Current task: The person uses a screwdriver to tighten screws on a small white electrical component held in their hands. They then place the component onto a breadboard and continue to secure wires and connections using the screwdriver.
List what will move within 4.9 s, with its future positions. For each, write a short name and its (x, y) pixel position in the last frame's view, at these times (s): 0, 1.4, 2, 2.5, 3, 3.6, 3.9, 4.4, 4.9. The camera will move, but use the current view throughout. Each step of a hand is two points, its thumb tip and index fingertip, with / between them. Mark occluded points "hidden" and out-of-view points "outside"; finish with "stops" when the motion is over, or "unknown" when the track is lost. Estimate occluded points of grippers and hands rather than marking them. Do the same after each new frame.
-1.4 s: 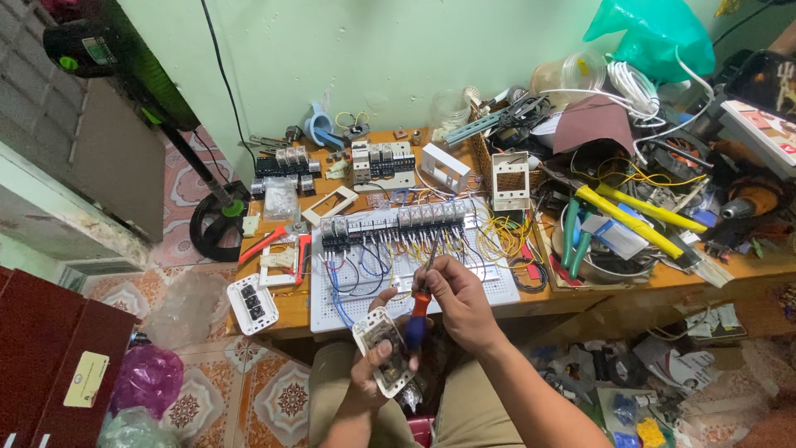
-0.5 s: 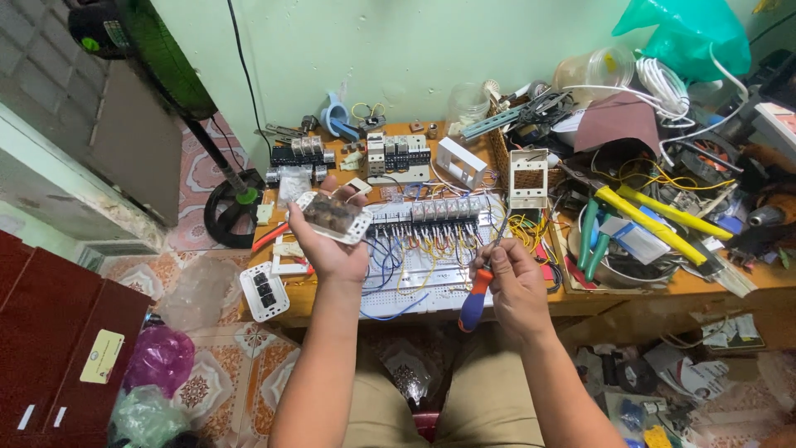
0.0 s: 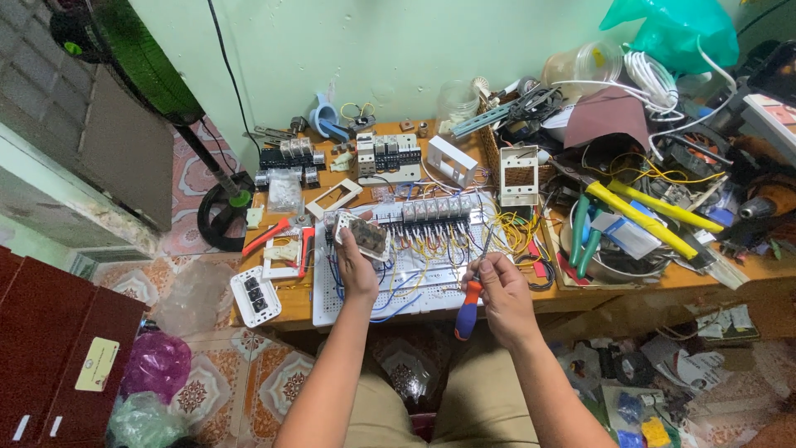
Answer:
screwdriver with orange and blue handle: (473, 291) (422, 287) (424, 288) (415, 298) (425, 328) (418, 336) (414, 342) (413, 354) (412, 360)
white switch plate with brown terminal back: (363, 236) (377, 253) stops
left hand: (341, 241)/(344, 227) (424, 296)/(430, 266) (424, 296)/(435, 277) (409, 303)/(420, 286) (424, 334)/(438, 322) (411, 340)/(425, 327) (407, 342)/(421, 331) (412, 357)/(425, 346) (408, 365)/(425, 352)
right hand: (485, 258)/(475, 265) (438, 262)/(434, 259) (450, 251)/(444, 256) (466, 287)/(446, 283) (451, 315)/(455, 310) (442, 316)/(443, 323) (439, 320)/(437, 329) (436, 340)/(437, 334) (440, 337)/(439, 346)

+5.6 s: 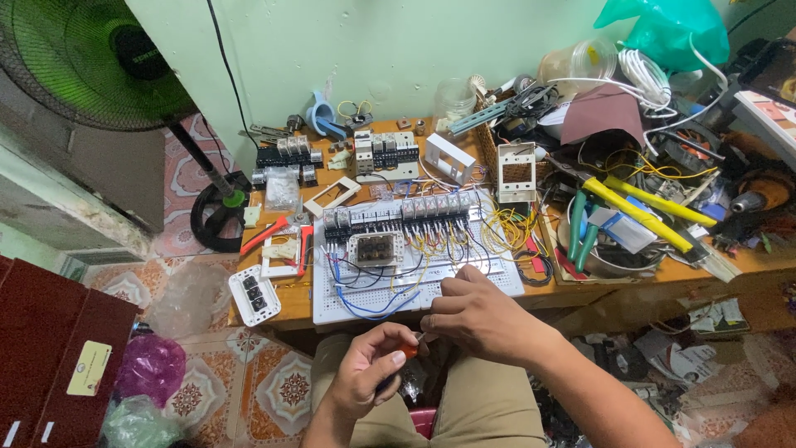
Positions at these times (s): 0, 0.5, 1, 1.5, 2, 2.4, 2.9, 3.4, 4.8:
screwdriver with orange and blue handle: (408, 350) (412, 357) (414, 361) (411, 356) (408, 369) (409, 369) (406, 376) (410, 362) (417, 339)
left hand: (404, 353)/(414, 345) (412, 365)/(425, 355) (417, 372)/(423, 348) (413, 363)/(421, 344) (412, 377)/(417, 353) (409, 377)/(414, 352) (409, 386)/(415, 362) (411, 365)/(419, 350) (419, 345)/(423, 323)
right hand: (432, 329)/(431, 328) (427, 340)/(441, 347) (426, 349)/(443, 350) (425, 343)/(435, 347) (420, 359)/(431, 358) (419, 364)/(426, 363) (425, 368)/(434, 362) (423, 349)/(428, 354) (438, 321)/(437, 325)

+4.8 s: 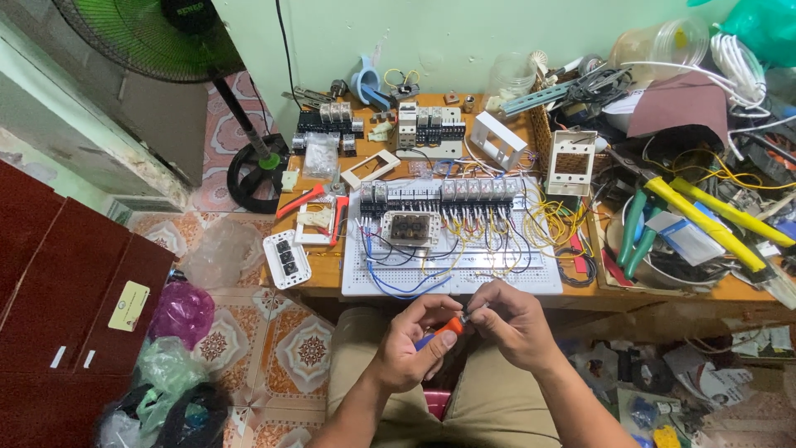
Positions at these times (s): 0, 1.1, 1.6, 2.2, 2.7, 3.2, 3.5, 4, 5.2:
screwdriver with orange and blue handle: (451, 327) (459, 326) (467, 332) (463, 341) (466, 341) (464, 340) (465, 338) (460, 332) (465, 327)
left hand: (453, 334)/(460, 312) (452, 334)/(466, 317) (458, 340)/(472, 322) (452, 342)/(472, 332) (455, 342)/(476, 334) (454, 341)/(475, 334) (453, 341)/(473, 330) (452, 332)/(475, 315) (464, 337)/(471, 313)
right hand: (476, 312)/(473, 315) (524, 276)/(519, 283) (520, 268)/(510, 282) (519, 295)/(513, 295) (525, 288)/(516, 295) (524, 289)/(513, 293) (519, 288)/(509, 288) (493, 291)/(482, 296) (496, 285)/(488, 296)

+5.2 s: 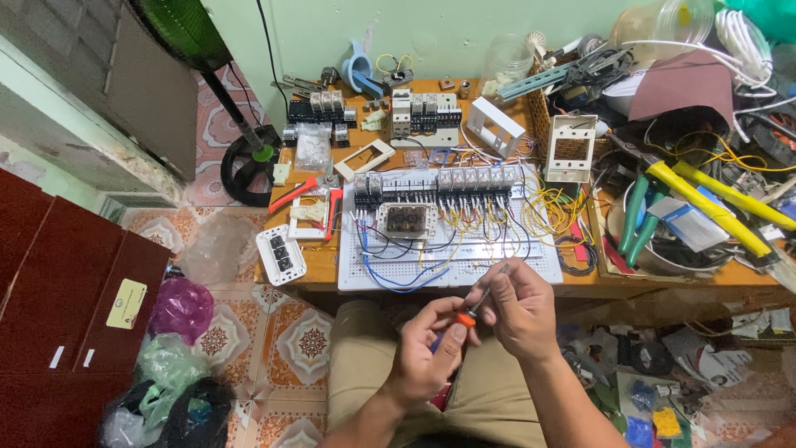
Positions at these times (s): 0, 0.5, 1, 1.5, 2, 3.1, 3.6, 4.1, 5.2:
screwdriver with orange and blue handle: (464, 319) (444, 295) (494, 306) (517, 322) (511, 273) (409, 200) (445, 217) (395, 235) (522, 259)
white switch plate with brown terminal back: (404, 220) (404, 220) (411, 220) (410, 194) (404, 295) (345, 371) (352, 368) (359, 373) (401, 260)
left hand: (463, 329)/(470, 305) (446, 305)/(445, 285) (418, 240)/(419, 192) (429, 208)/(396, 176) (403, 293)/(399, 269) (355, 360)/(356, 336) (361, 358)/(363, 338) (367, 364)/(367, 343) (381, 259)/(407, 229)
right hand: (496, 275)/(488, 286) (457, 303)/(452, 269) (491, 323)/(476, 308) (511, 335)/(499, 322) (491, 279)/(492, 268) (412, 219)/(413, 209) (445, 231)/(445, 224) (388, 245)/(403, 246) (483, 255)/(480, 249)

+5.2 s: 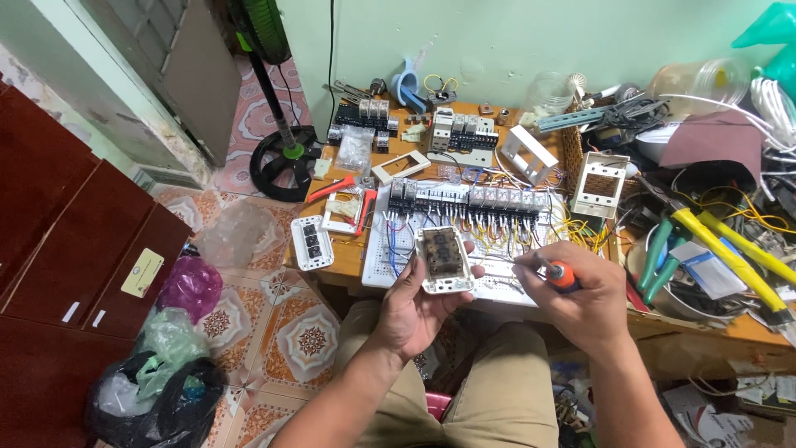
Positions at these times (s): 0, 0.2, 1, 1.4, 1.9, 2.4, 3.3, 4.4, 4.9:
screwdriver with orange and blue handle: (556, 274) (553, 275) (542, 316) (527, 284) (537, 288) (530, 303) (507, 313) (498, 301) (480, 305)
white switch plate with brown terminal back: (444, 259) (446, 256) (434, 273) (448, 304) (457, 299) (455, 271) (447, 265) (446, 269) (441, 276)
short black wire with white tip: (494, 259) (496, 257) hidden hidden (493, 269) (500, 289) (476, 298) (474, 293) (457, 305)
left hand: (418, 259)/(444, 235) (416, 252)/(451, 233) (439, 310)/(410, 236) (444, 341)/(471, 271) (462, 330)/(474, 277) (464, 299)/(437, 237) (461, 302)/(429, 235) (464, 302)/(417, 234) (458, 300)/(419, 263)
right hand: (519, 266)/(517, 260) (518, 271)/(515, 263) (509, 300)/(514, 292) (490, 285)/(491, 292) (499, 290)/(505, 290) (510, 297)/(512, 293) (499, 308)/(497, 307) (481, 304)/(488, 290) (468, 305)/(471, 294)

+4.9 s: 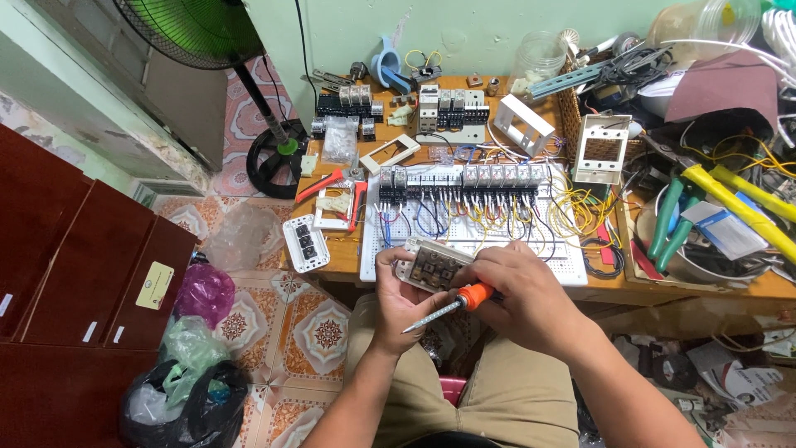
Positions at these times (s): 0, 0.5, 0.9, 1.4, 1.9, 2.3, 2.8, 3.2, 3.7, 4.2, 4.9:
screwdriver with orange and blue handle: (473, 296) (468, 298) (509, 248) (504, 278) (503, 276) (500, 271) (501, 267) (498, 268) (498, 268) (496, 266) (492, 271)
white switch plate with brown terminal back: (433, 268) (433, 262) (425, 250) (421, 243) (420, 243) (420, 242) (414, 243) (410, 243) (409, 246) stops
short black wire with white tip: (451, 297) (439, 308) (430, 315) (376, 319) (377, 320) (390, 317) (382, 322) (377, 321) (370, 323) stops
left hand: (452, 292)/(409, 256) (455, 290)/(449, 279) (433, 267)/(426, 263) (422, 262)/(417, 257) (422, 261)/(417, 256) (424, 259)/(418, 255) (421, 263)/(414, 257) (416, 264)/(409, 259) (413, 265)/(406, 261) stops
right hand: (460, 298)/(462, 286) (457, 300)/(455, 288) (513, 264)/(493, 248) (511, 293)/(508, 277) (514, 290)/(513, 275) (506, 288)/(501, 269) (522, 272)/(526, 249) (523, 275)/(533, 242) (526, 265)/(528, 239) (522, 268)/(534, 235) (513, 285)/(523, 246)

